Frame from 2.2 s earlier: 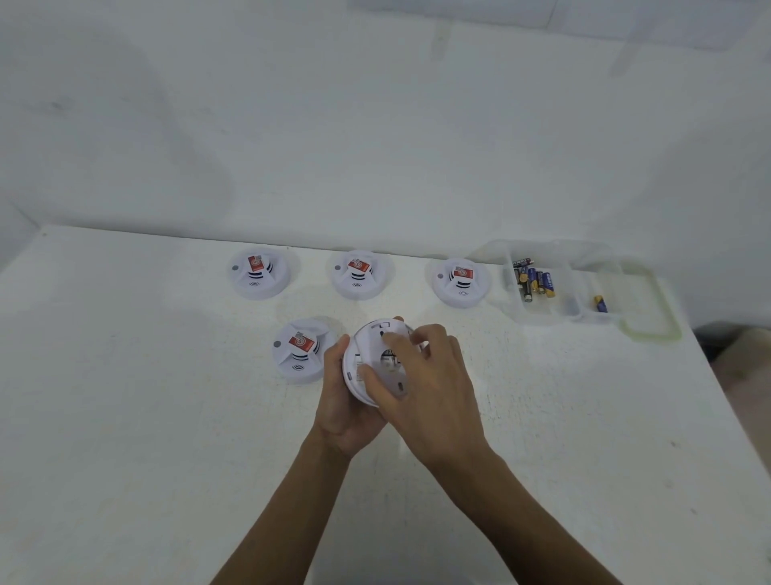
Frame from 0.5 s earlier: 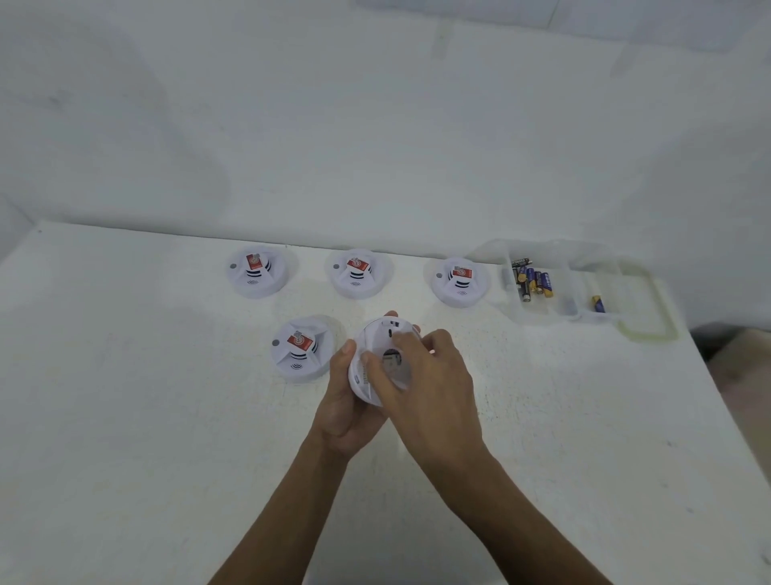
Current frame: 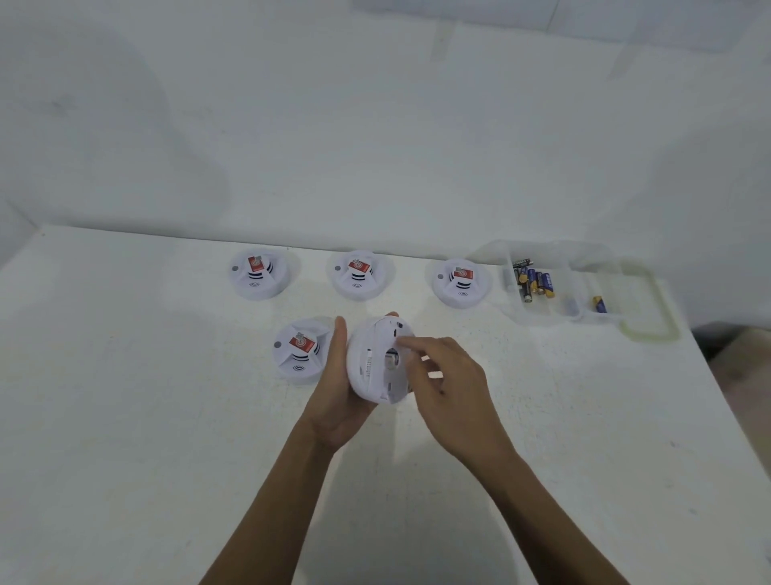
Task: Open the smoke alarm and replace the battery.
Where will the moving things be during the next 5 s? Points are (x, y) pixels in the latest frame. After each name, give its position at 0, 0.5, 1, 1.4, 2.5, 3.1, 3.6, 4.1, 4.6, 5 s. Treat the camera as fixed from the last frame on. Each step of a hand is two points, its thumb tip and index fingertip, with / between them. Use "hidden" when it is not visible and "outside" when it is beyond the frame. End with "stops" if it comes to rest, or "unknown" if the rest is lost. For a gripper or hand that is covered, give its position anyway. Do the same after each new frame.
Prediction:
white round smoke alarm with red label: (381, 359) (420, 356) (425, 369) (428, 370) (475, 371) (474, 373) (478, 372) (471, 372) (467, 370) (464, 365)
left hand: (347, 321)/(393, 322) (391, 337)/(398, 312) (391, 358)/(394, 328) (393, 358)/(396, 326) (439, 362)/(441, 334) (390, 323)/(436, 336) (390, 318)/(439, 335) (382, 318)/(434, 335) stops
right hand: (406, 355)/(398, 338) (441, 348)/(430, 336) (459, 360)/(438, 351) (460, 362)/(440, 350) (504, 362)/(480, 353) (512, 353)/(483, 351) (515, 354)/(486, 351) (510, 355)/(482, 352) (505, 352)/(478, 351) (501, 349)/(475, 347)

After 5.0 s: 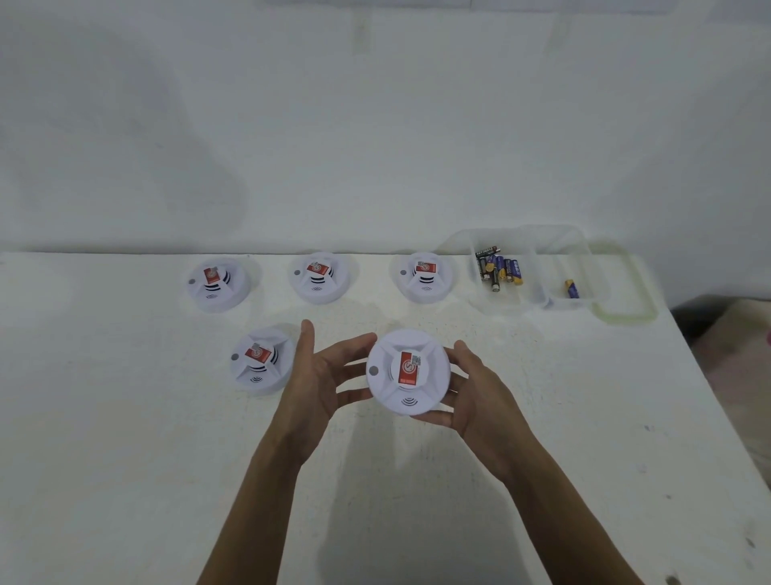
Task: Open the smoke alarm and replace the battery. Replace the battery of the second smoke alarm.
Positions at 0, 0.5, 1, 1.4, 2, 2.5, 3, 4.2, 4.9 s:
white round smoke alarm with red label: (408, 372) (405, 373) (391, 363) (377, 351) (374, 354) (380, 351) stops
white round smoke alarm with red label: (261, 359) (261, 359) (261, 359) (261, 359) (261, 359) (261, 359) (265, 359) (394, 380) (419, 393)
white plastic mounting plate: hidden hidden hidden hidden hidden hidden hidden (406, 379) (433, 393)
left hand: (318, 325)/(378, 338) (313, 326)/(375, 339) (310, 324)/(363, 337) (329, 318)/(358, 324) (327, 327)/(350, 333) (255, 331)/(268, 322) (236, 343)/(254, 348) (370, 333)/(416, 335) (403, 410)/(421, 355)
right hand: (453, 350)/(428, 349) (446, 354)/(426, 350) (425, 358)/(423, 348) (408, 349)/(404, 341) (407, 347)/(406, 339) (327, 333)/(320, 325) (293, 364)/(288, 366) (407, 378)/(421, 346) (397, 400)/(445, 344)

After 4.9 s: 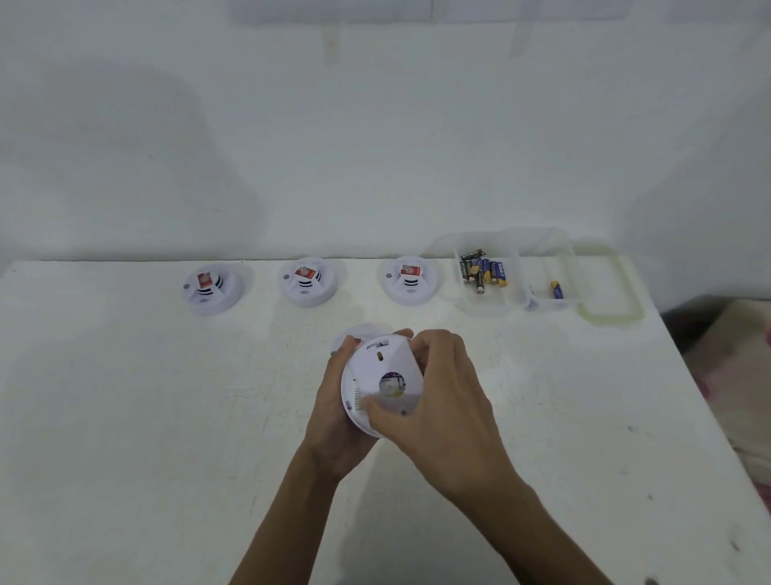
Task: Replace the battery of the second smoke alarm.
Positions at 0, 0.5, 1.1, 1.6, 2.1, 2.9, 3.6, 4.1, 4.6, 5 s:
white round smoke alarm with red label: (384, 385) (369, 375) (355, 376) (358, 378) (361, 381) (366, 382) (357, 382) (348, 385) (362, 383) (348, 376)
white plastic mounting plate: (393, 384) (458, 350) (455, 396) (456, 397) hidden hidden hidden hidden (458, 407) (458, 407)
blue and yellow AA battery: hidden (367, 361) (354, 362) (356, 364) (363, 366) (373, 368) (385, 352) hidden hidden hidden
left hand: (354, 396)/(390, 349) (345, 343)/(388, 344) (346, 341)/(399, 342) (347, 344)/(399, 345) (337, 354)/(377, 333) (350, 350)/(379, 334) (344, 355)/(381, 338) (337, 369)/(373, 352) (323, 366)/(349, 359) (335, 359)/(374, 342)
right hand: (357, 390)/(408, 337) (435, 350)/(453, 370) (430, 420)/(460, 394) (433, 383)/(445, 382) (376, 367)/(382, 358) (378, 359)/(389, 355) (375, 347)/(390, 344) (359, 368)/(346, 362) (364, 369)/(342, 362) (370, 356)/(371, 342)

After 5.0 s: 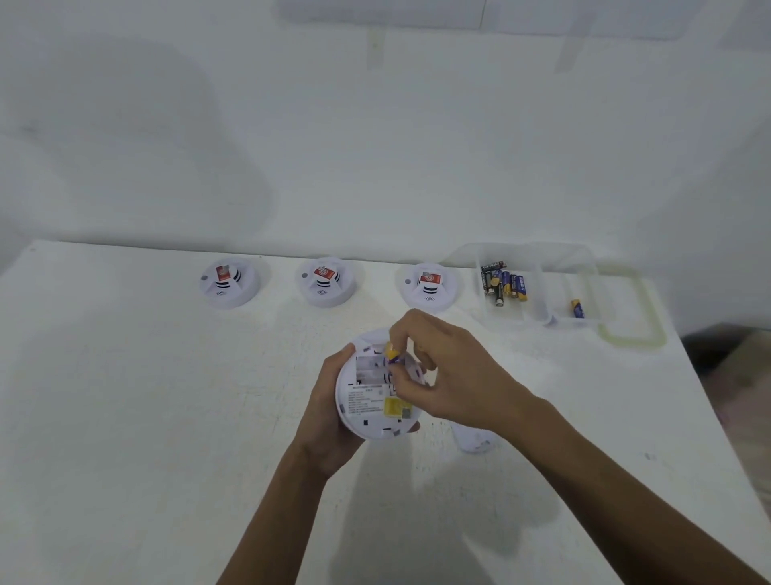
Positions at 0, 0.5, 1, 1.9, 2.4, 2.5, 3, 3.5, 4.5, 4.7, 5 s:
white round smoke alarm with red label: (378, 388) (396, 370) (393, 365) (391, 370) (388, 369) (387, 369) (382, 372) stops
blue and yellow AA battery: (394, 355) (522, 278) hidden hidden hidden hidden hidden hidden hidden hidden hidden
black Eveready AA battery: hidden hidden hidden hidden hidden hidden hidden hidden (508, 255) (509, 259) (502, 275)
black Eveready AA battery: hidden hidden hidden hidden hidden hidden hidden hidden (519, 261) (519, 267) (509, 285)
left hand: (363, 369)/(399, 352) (387, 332)/(425, 332) (382, 329)/(418, 330) (377, 332)/(415, 331) (372, 332)/(413, 330) (373, 331)/(410, 330) (372, 335)/(407, 337) (364, 332)/(403, 329) stops
right hand: (396, 367)/(398, 353) (519, 282)/(522, 268) (560, 289)/(557, 290) (549, 297)/(548, 292) (527, 263)/(523, 261) (513, 275)/(512, 274) (493, 301)/(497, 283) (492, 303)/(489, 281) (518, 262)/(516, 251) (517, 259)/(517, 256) (502, 270)/(494, 265)

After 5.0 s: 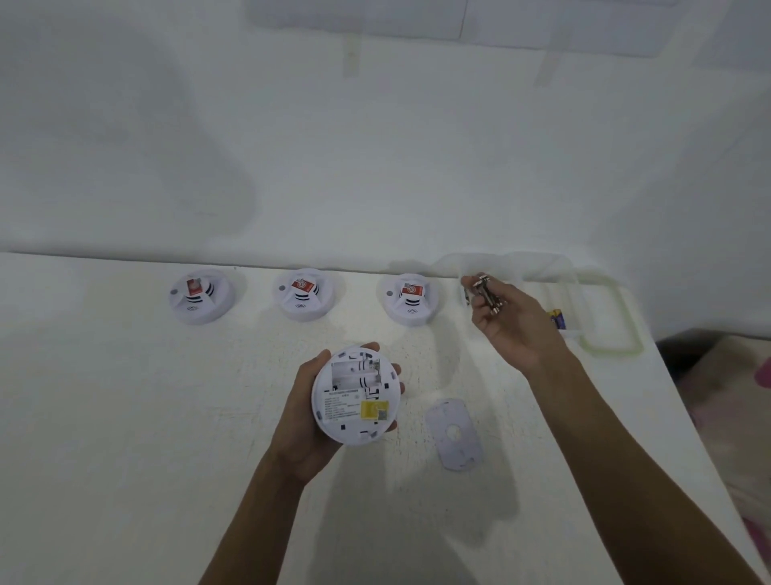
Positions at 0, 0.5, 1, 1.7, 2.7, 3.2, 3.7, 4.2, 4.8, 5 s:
white round smoke alarm with red label: (357, 396) (361, 399) (365, 402) (364, 403) (369, 406) (368, 399) (367, 398) (360, 401) stops
black Eveready AA battery: (484, 289) (441, 326) (408, 348) (378, 367) (363, 374) (367, 367) (367, 365) (361, 370) stops
black Eveready AA battery: (492, 300) (464, 355) (444, 364) hidden (391, 372) (379, 379) (368, 379) (361, 384) stops
left hand: (345, 354)/(385, 352) (348, 357)/(391, 354) (344, 363)/(389, 355) (335, 385)/(377, 369) (349, 376)/(391, 370) (351, 360)/(393, 354) (350, 360)/(389, 355) (341, 375)/(386, 358) (350, 366)/(398, 364) (353, 365)/(399, 366)
right hand: (485, 284)/(476, 280) (450, 334)/(442, 323) (407, 356)/(425, 346) (377, 400)/(359, 367) (390, 375)/(391, 361) (396, 383)/(401, 372) (392, 389)/(399, 377) (392, 399)/(388, 382) (428, 431)/(464, 411) (441, 424)/(451, 426)

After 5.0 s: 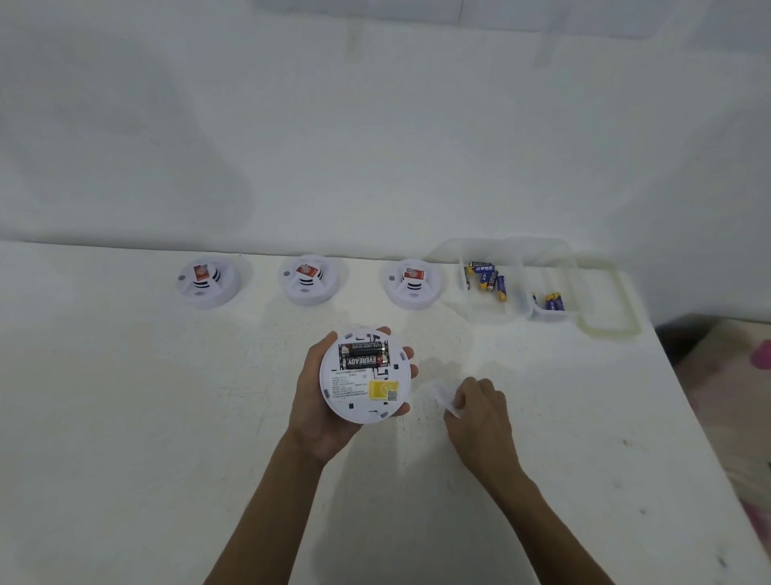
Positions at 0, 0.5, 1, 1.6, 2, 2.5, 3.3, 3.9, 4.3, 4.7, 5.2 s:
white round smoke alarm with red label: (365, 375) (366, 375) (373, 377) (378, 375) (378, 374) (382, 371) (411, 367) (406, 369) stops
white plastic mounting plate: (446, 402) (457, 356) (390, 377) (384, 374) (383, 373) (392, 369) hidden hidden hidden hidden hidden
left hand: (357, 341)/(402, 343) (356, 343)/(401, 343) (353, 345)/(390, 334) (357, 338)/(389, 339) (355, 339)/(394, 343) (359, 341)/(393, 345) (374, 359)/(382, 331) (371, 361)/(377, 332) stops
right hand: (443, 401)/(453, 402) (442, 363)/(456, 387) (355, 401)/(381, 352) (350, 396)/(378, 363) (351, 370)/(382, 337) (370, 371)/(392, 340) (441, 342)/(412, 341) (427, 336)/(387, 340) (439, 350)/(402, 347) (439, 349)/(403, 340) (432, 344)/(399, 342)

